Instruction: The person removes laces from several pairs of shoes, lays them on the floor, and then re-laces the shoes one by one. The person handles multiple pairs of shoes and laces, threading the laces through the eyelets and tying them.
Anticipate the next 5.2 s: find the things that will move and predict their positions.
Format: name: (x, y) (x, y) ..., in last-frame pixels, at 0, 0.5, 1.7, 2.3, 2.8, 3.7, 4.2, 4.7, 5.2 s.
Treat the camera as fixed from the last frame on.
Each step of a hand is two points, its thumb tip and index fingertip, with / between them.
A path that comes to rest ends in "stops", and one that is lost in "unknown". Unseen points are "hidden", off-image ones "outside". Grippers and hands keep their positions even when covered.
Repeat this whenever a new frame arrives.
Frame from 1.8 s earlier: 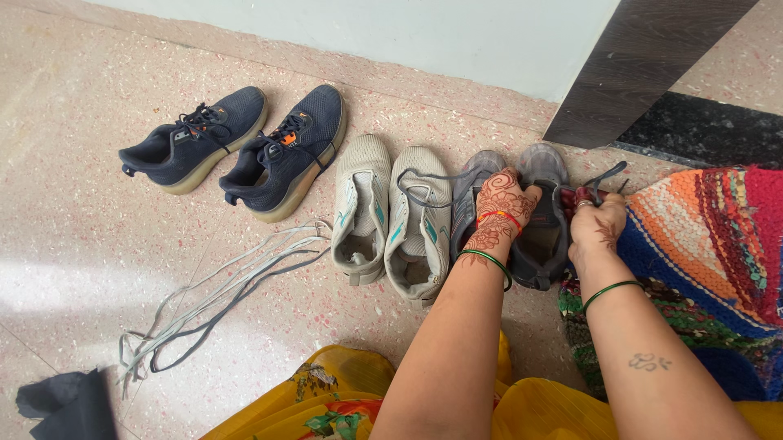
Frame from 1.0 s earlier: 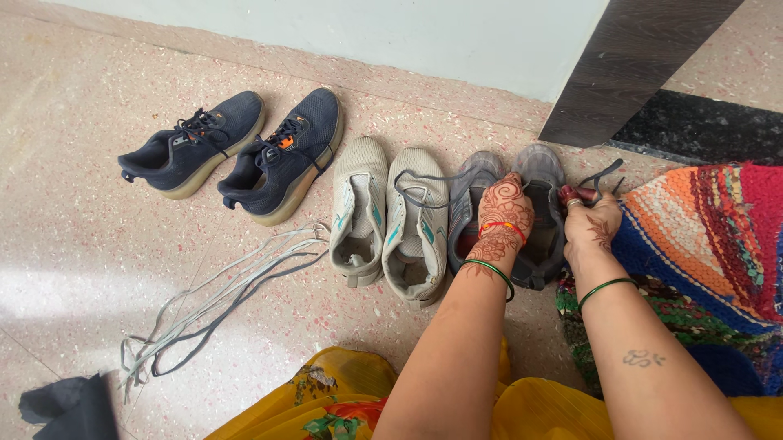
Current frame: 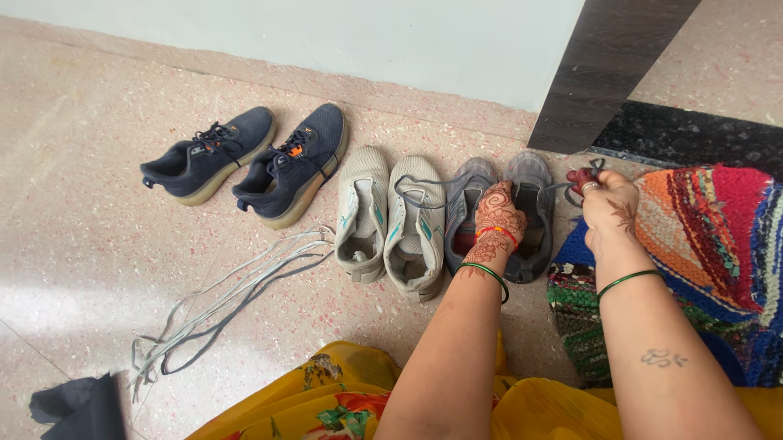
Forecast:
dark grey shoelace: (577, 182) (590, 175) outside (650, 234) (569, 211) (523, 206) stops
left hand: (518, 211)/(512, 188) (568, 191)/(555, 165) outside (582, 131)/(578, 137) (520, 218)/(514, 203) (508, 216)/(514, 201) stops
right hand: (580, 174)/(576, 173) (606, 153)/(601, 146) outside (673, 177)/(678, 156) (589, 169)/(593, 162) (531, 214)/(541, 209) (534, 215)/(537, 208) stops

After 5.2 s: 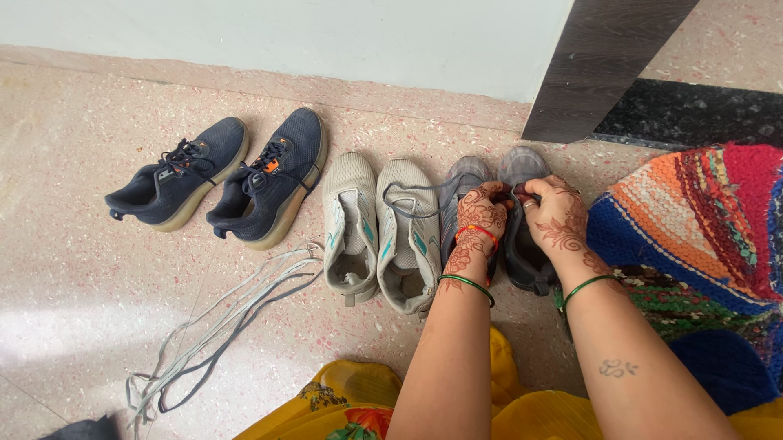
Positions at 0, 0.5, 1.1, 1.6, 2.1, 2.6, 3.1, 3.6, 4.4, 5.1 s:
dark grey shoelace: (513, 194) (514, 196) (518, 200) (524, 201) (521, 203) (515, 200) (521, 202) (532, 201) stops
left hand: (501, 204)/(505, 188) (502, 200)/(503, 187) (494, 203)/(497, 191) (508, 202)/(503, 189) (503, 202)/(497, 192) (490, 192)/(493, 183) (471, 175)/(452, 163) (505, 203)/(502, 198) (508, 206)/(500, 199) (505, 200)/(508, 199)
right hand: (523, 199)/(521, 191) (525, 200)/(535, 185) (516, 209)/(529, 189) (521, 216)/(549, 205) (521, 220)/(535, 214) (519, 219)/(536, 217) (515, 219)/(534, 219) stops

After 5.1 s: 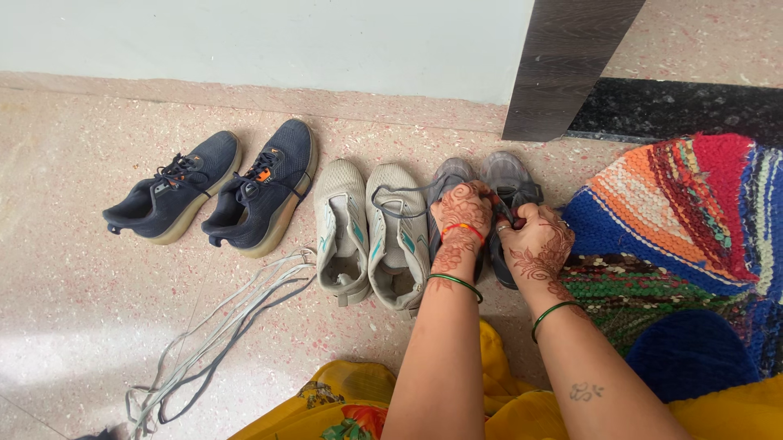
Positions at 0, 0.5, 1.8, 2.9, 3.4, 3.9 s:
dark grey shoelace: (511, 196) (506, 198) (497, 207) (497, 206) (489, 209) (480, 195)
left hand: (488, 200)/(492, 198) (484, 197)/(475, 184) (486, 219)/(482, 206) (491, 215)/(477, 202) (460, 203)/(460, 195) (463, 167)/(469, 149)
right hand: (499, 223)/(517, 219) (499, 224)/(516, 222) (499, 226)/(516, 222) (498, 226)/(516, 222) (500, 224)/(506, 196) (519, 199)/(516, 187)

